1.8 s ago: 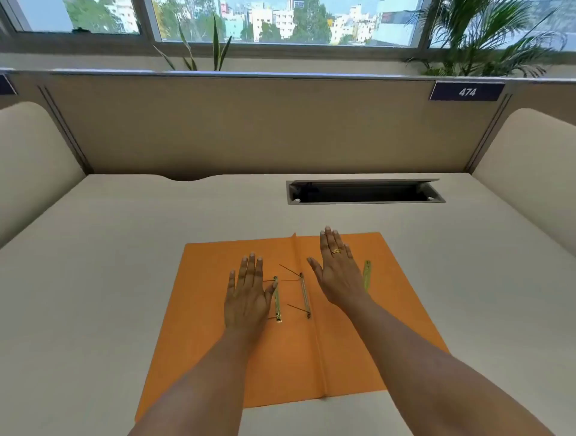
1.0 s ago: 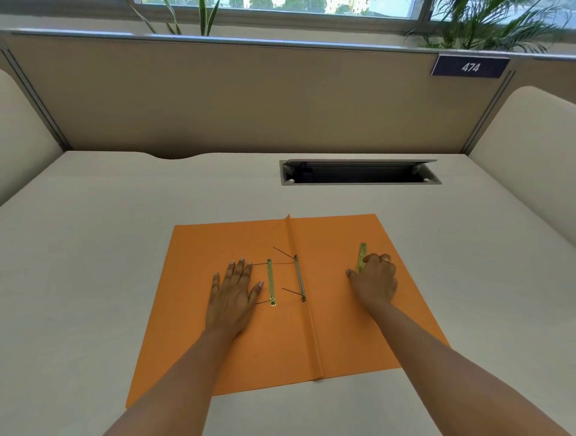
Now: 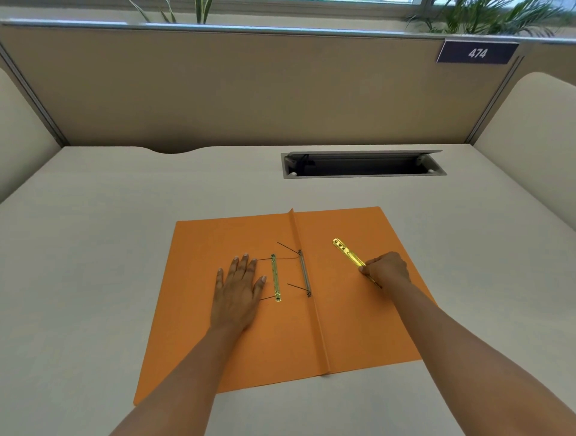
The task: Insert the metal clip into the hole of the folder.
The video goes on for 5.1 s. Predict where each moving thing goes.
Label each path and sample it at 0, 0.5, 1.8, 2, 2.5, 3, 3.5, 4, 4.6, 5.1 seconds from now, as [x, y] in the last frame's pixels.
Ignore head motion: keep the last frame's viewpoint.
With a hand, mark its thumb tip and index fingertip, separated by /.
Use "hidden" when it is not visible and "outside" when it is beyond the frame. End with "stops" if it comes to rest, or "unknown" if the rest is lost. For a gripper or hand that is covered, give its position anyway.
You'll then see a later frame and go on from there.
gold metal clip bar: [355, 260] [344, 262] [279, 260] [280, 261] [279, 259] [280, 259] [283, 260] [286, 265] [302, 271] [305, 273]
left hand: [262, 275]/[252, 254] [254, 261]/[254, 258] [280, 254]/[286, 257] [281, 254]/[286, 257] [280, 253]/[287, 256] [279, 252]/[285, 255] [284, 253]/[289, 255] [285, 258]/[291, 262] [286, 266]/[285, 259] [287, 282]/[309, 265]
right hand: [359, 269]/[367, 267] [341, 268]/[347, 264] [286, 246]/[283, 244] [285, 246]/[283, 244] [296, 270]/[286, 270] [286, 280]/[282, 278] [289, 280]/[285, 275] [297, 276]/[292, 275] [302, 280]/[305, 275] [306, 283]/[310, 278]

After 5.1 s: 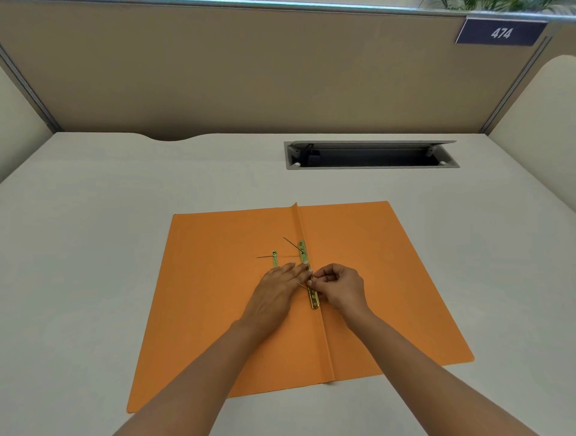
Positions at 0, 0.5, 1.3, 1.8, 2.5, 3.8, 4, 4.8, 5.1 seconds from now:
left hand: [288, 282]/[312, 264] [292, 282]/[314, 262] [294, 280]/[314, 262] [294, 282]/[314, 262] [292, 281]/[314, 261] [292, 281]/[313, 262] [292, 281]/[314, 262] [292, 283]/[313, 262] [304, 288]/[313, 264]
right hand: [309, 283]/[313, 278] [310, 283]/[313, 282] [315, 286]/[315, 286] [314, 298]/[309, 292] [320, 301]/[315, 295] [321, 308]/[319, 306] [323, 318]/[321, 312] [305, 335]/[315, 319] [313, 268]/[314, 268]

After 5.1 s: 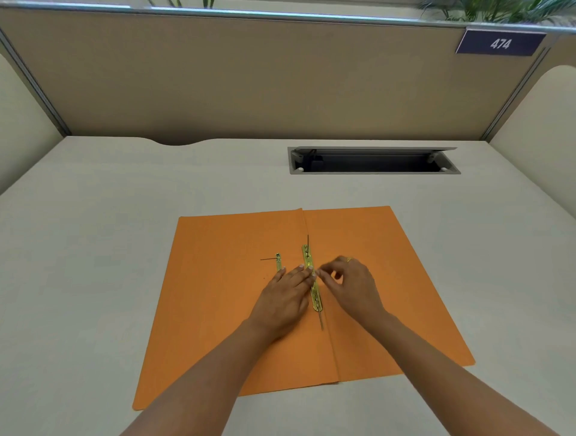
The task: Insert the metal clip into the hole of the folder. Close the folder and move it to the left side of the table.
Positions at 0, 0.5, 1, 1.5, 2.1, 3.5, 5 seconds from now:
orange folder: [298, 295] [298, 295] [298, 295] [298, 295] [298, 295] [298, 295] [296, 283]
left hand: [307, 289]/[316, 267] [309, 289]/[317, 266] [308, 289]/[317, 266] [309, 290]/[317, 268] [309, 290]/[316, 267] [301, 289]/[314, 266] [168, 257]/[165, 267]
right hand: [316, 270]/[317, 270] [305, 244]/[304, 243] [299, 243]/[301, 239] [303, 242]/[307, 240] [304, 239]/[308, 240] [321, 284]/[321, 260] [320, 287]/[329, 258]

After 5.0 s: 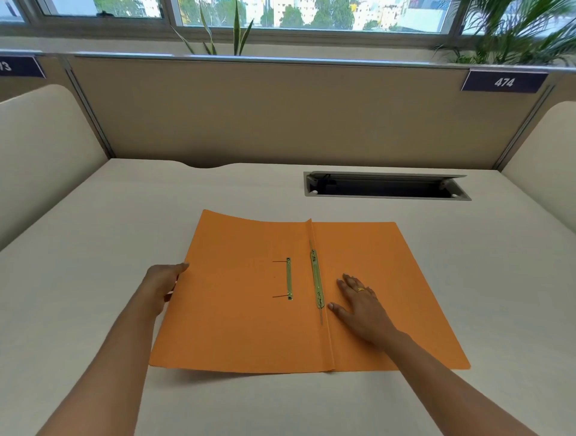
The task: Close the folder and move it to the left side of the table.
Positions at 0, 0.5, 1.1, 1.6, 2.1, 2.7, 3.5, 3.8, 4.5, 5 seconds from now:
orange folder: [306, 295] [320, 286] [368, 280] [391, 278] [376, 293] [375, 293] [369, 285] [363, 277] [343, 277] [266, 242]
left hand: [192, 264]/[187, 273] [242, 194]/[265, 210] [338, 234]/[338, 217] [354, 320]/[344, 286] [349, 333]/[341, 297] [341, 310]/[322, 280] [316, 299]/[312, 276] [306, 295]/[300, 272] [281, 288]/[284, 275] [200, 261]/[197, 251]
right hand: [329, 301]/[338, 274] [299, 212]/[294, 214] [368, 191]/[352, 189] [459, 260]/[438, 246] [423, 297]/[433, 286] [400, 298]/[422, 284] [404, 294]/[427, 280] [407, 289]/[406, 291] [393, 287]/[393, 279] [315, 250]/[318, 241]

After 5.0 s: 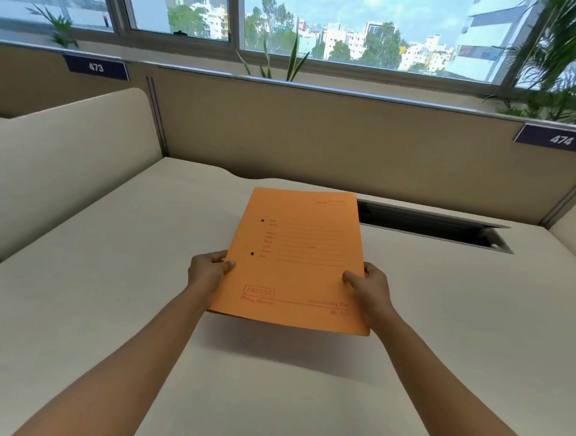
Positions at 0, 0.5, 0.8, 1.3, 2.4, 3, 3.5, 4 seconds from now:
orange folder: [297, 256] [179, 206] [163, 204] [153, 209] [161, 186] [164, 182] stops
left hand: [233, 263]/[231, 254] [118, 205]/[118, 200] [107, 206]/[109, 199] [121, 207]/[121, 200] [151, 196]/[148, 184] [154, 191]/[152, 179] [155, 190]/[153, 178] [154, 197]/[152, 186]
right hand: [344, 272]/[347, 264] [210, 218]/[224, 209] [186, 212]/[203, 203] [180, 220]/[200, 207] [150, 202]/[171, 192] [153, 195]/[172, 186] [154, 195]/[173, 186] [165, 205]/[179, 197]

